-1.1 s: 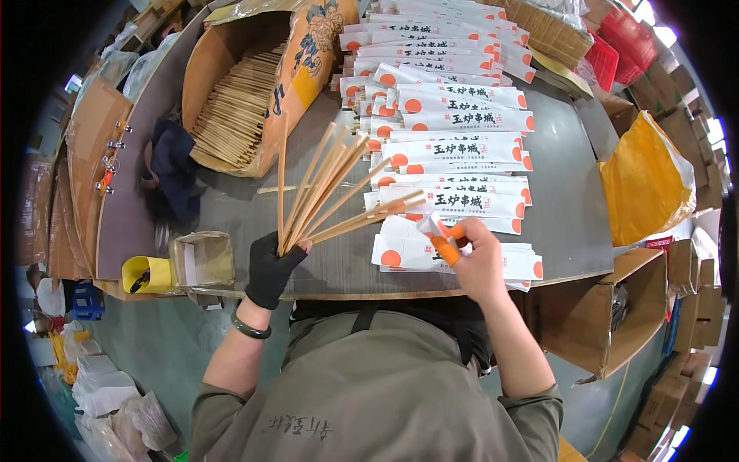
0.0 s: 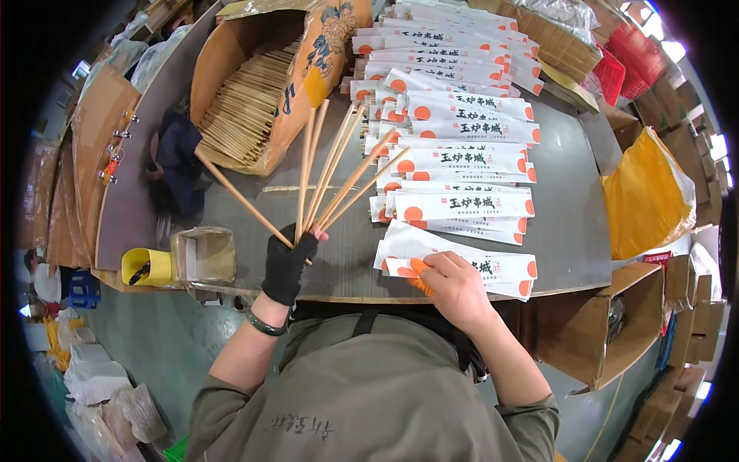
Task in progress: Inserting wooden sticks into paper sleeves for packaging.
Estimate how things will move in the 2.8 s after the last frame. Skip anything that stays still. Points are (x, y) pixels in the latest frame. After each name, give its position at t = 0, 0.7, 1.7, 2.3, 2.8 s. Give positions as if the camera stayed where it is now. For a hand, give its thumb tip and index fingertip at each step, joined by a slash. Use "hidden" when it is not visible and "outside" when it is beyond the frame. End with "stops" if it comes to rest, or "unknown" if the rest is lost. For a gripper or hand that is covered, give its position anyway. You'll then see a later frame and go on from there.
bunch of wooden sticks: (318, 185) (312, 199) (335, 193) (341, 152) (347, 165)
white printed paper sleeve: (458, 268) (475, 251) (459, 166) stops
white printed paper sleeve: hidden (456, 266) (448, 259) (460, 248) (455, 189)
left hand: (315, 230)/(320, 228) (304, 248)/(301, 243) (310, 239)/(314, 236) (345, 225)/(355, 224) (322, 213)/(331, 212)
right hand: (419, 279)/(424, 272) (443, 257)/(446, 246) (430, 262)/(436, 254) (394, 264)/(391, 246) (420, 285)/(416, 269)

